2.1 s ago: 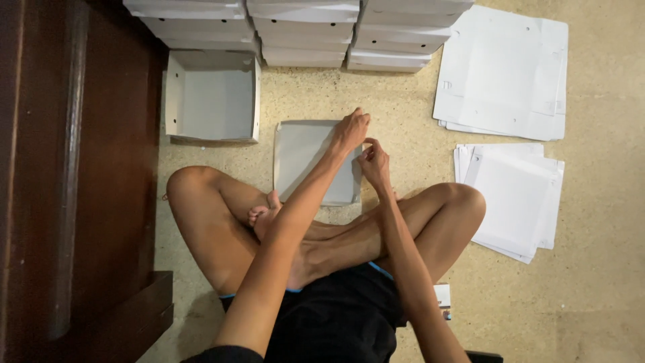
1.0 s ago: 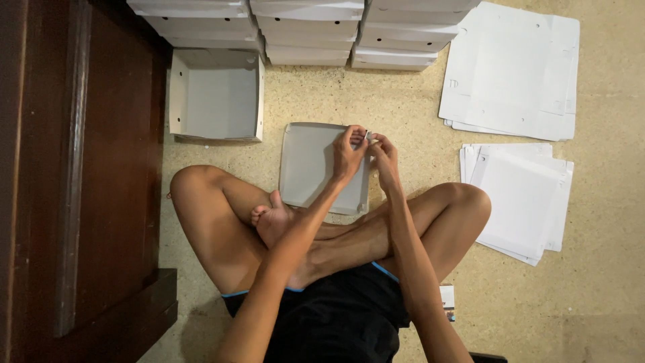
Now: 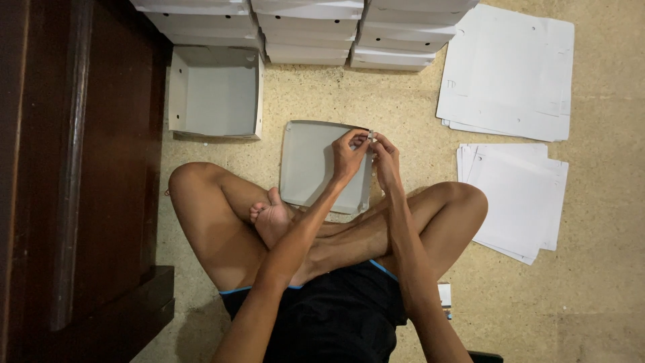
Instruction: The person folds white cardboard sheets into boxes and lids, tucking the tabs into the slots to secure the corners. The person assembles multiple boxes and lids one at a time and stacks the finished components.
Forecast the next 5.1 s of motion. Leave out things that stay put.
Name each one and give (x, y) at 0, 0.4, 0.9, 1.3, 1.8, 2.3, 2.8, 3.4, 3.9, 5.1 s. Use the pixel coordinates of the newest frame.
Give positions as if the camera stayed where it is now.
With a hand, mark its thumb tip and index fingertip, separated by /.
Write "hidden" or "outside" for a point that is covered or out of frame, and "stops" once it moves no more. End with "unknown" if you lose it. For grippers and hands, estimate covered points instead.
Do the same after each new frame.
white cardboard box lid: (324, 166) (323, 166) (315, 163) (225, 122) (156, 145) (259, 144) (259, 145) (253, 156) (255, 158) (246, 187)
white cardboard box base: (216, 93) (216, 93) (216, 93) (216, 93) (244, 130) (265, 172) stops
left hand: (370, 140)/(369, 134) (374, 136)/(368, 133) (356, 129)/(351, 120) (178, 149)/(142, 157) (97, 123)/(71, 143) (214, 128)/(190, 147) (232, 138)/(208, 154) (214, 135)/(195, 147) (212, 131)/(189, 146) (221, 128)/(221, 135)
right hand: (370, 144)/(367, 137) (374, 144)/(368, 136) (393, 151)/(386, 144) (304, 161)/(300, 134) (293, 158)/(293, 145) (356, 199)/(341, 186) (350, 185)/(344, 183) (330, 196)/(344, 183) (333, 195)/(342, 184) (325, 195)/(325, 193)

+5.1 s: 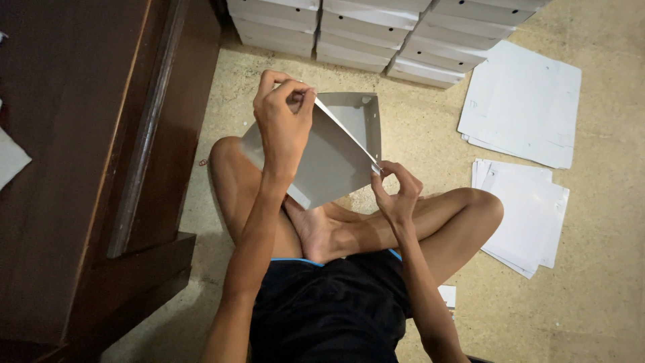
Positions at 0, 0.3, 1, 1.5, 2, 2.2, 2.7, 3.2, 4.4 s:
white cardboard box lid: (314, 148) (307, 147) (312, 154) (309, 156) (310, 157) (307, 158) (308, 158) (304, 157) (314, 157)
left hand: (313, 88)/(312, 94) (315, 83)/(310, 92) (357, 178)/(354, 166) (358, 199)/(359, 193) (353, 205)/(357, 194) (353, 205)/(358, 196) (354, 207)/(358, 199) (355, 205)/(358, 197) (346, 198)/(348, 185)
right hand: (376, 169)/(377, 167) (375, 165)/(377, 166) (355, 184)/(365, 177) (362, 194)/(363, 194) (359, 203)/(362, 203) (358, 203)/(362, 203) (356, 204)/(361, 204) (356, 204)/(360, 201) (357, 207)/(347, 195)

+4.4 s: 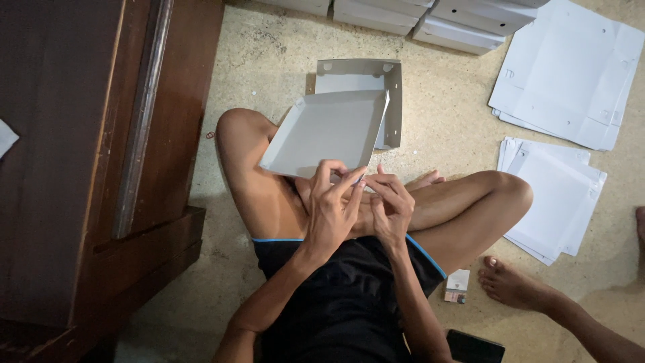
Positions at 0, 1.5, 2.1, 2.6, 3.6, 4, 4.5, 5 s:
white cardboard box lid: (326, 134) (405, 101) (364, 85) (360, 100) (387, 96) (407, 77) (415, 74) (406, 83)
left hand: (361, 181)/(365, 167) (323, 122)/(315, 117) (318, 131)/(311, 114) (322, 132)/(315, 120) (347, 127)/(338, 107) (349, 98)/(349, 82) (357, 77)/(358, 58) (355, 31)/(359, 29)
right hand: (372, 191)/(362, 177) (416, 154)/(432, 137) (404, 108)/(417, 96) (397, 119)/(410, 109) (422, 128)/(435, 123) (427, 128)/(439, 121) (474, 129)/(451, 119) (454, 117)/(439, 118)

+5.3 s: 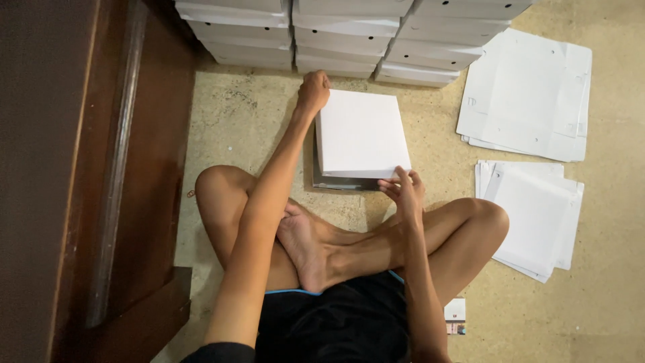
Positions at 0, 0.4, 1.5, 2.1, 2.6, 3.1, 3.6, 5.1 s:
white cardboard box lid: (363, 133) (355, 140) (353, 141) (350, 137) (350, 137) (350, 138) (331, 10) outside
white cardboard box base: (348, 182) (348, 182) hidden hidden hidden hidden hidden outside
left hand: (323, 84)/(328, 88) (330, 102)/(322, 85) (332, 186)/(312, 154) (316, 168)/(305, 160) (315, 167)/(301, 149) (326, 165)/(307, 137) (244, 71)/(207, 3) unknown
right hand: (399, 167)/(400, 170) (399, 170)/(392, 181) (389, 175)/(390, 178) (387, 171)/(390, 171) (386, 171)/(401, 159) (384, 174)/(394, 158) (382, 124)/(414, 69) outside

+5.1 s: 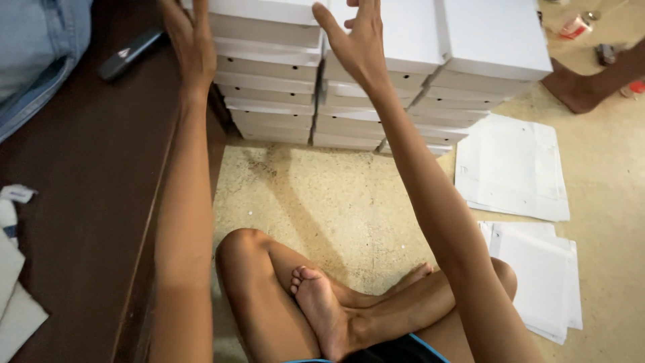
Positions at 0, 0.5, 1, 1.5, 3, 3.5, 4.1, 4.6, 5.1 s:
white cardboard box lid: (264, 8) outside outside outside outside outside outside hidden hidden
white cardboard box base: (264, 34) (234, 9) (234, 9) (234, 9) (234, 9) (234, 9) (234, 9) hidden hidden
flat die-cut cardboard box sheet: (512, 166) (512, 166) (512, 166) (529, 156) (549, 144) (537, 177) (493, 242) (360, 248) (360, 220)
right hand: (320, 9)/outside (390, 214)/(390, 207) (484, 204)/(481, 204) (498, 208)/(497, 209) (529, 187)/(554, 184) (435, 201)/(444, 190) (463, 272)/(456, 280) (410, 267)/(411, 245) (404, 235)/(424, 218)

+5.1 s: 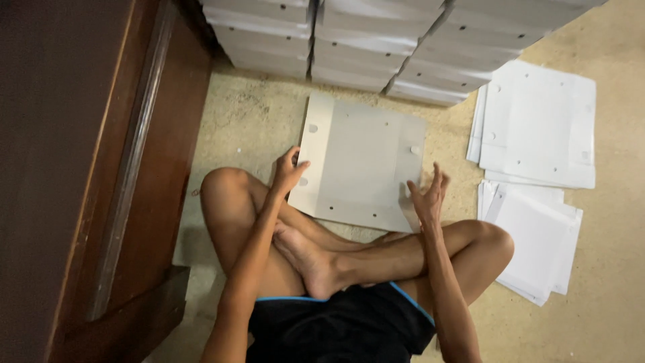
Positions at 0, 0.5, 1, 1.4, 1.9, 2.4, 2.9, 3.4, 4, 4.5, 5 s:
flat die-cut cardboard box sheet: (361, 163) (363, 152) (365, 152) (367, 151) (372, 148) (377, 139) stops
left hand: (310, 163)/(303, 152) (311, 159)/(303, 144) (313, 159)/(306, 147) (313, 157)/(308, 149) (315, 163)/(309, 151) (322, 168)/(314, 151) (326, 169)/(319, 152) (330, 170)/(325, 154) (326, 169)/(320, 154) stops
right hand: (407, 182)/(432, 166) (304, 202)/(308, 192) (300, 202)/(302, 186) (315, 197)/(312, 190) (338, 181)/(339, 180) (334, 161)/(336, 161) (332, 162)/(335, 161) (331, 162)/(334, 161) (334, 169)/(334, 162) (331, 169)/(333, 162) (329, 169)/(329, 165)

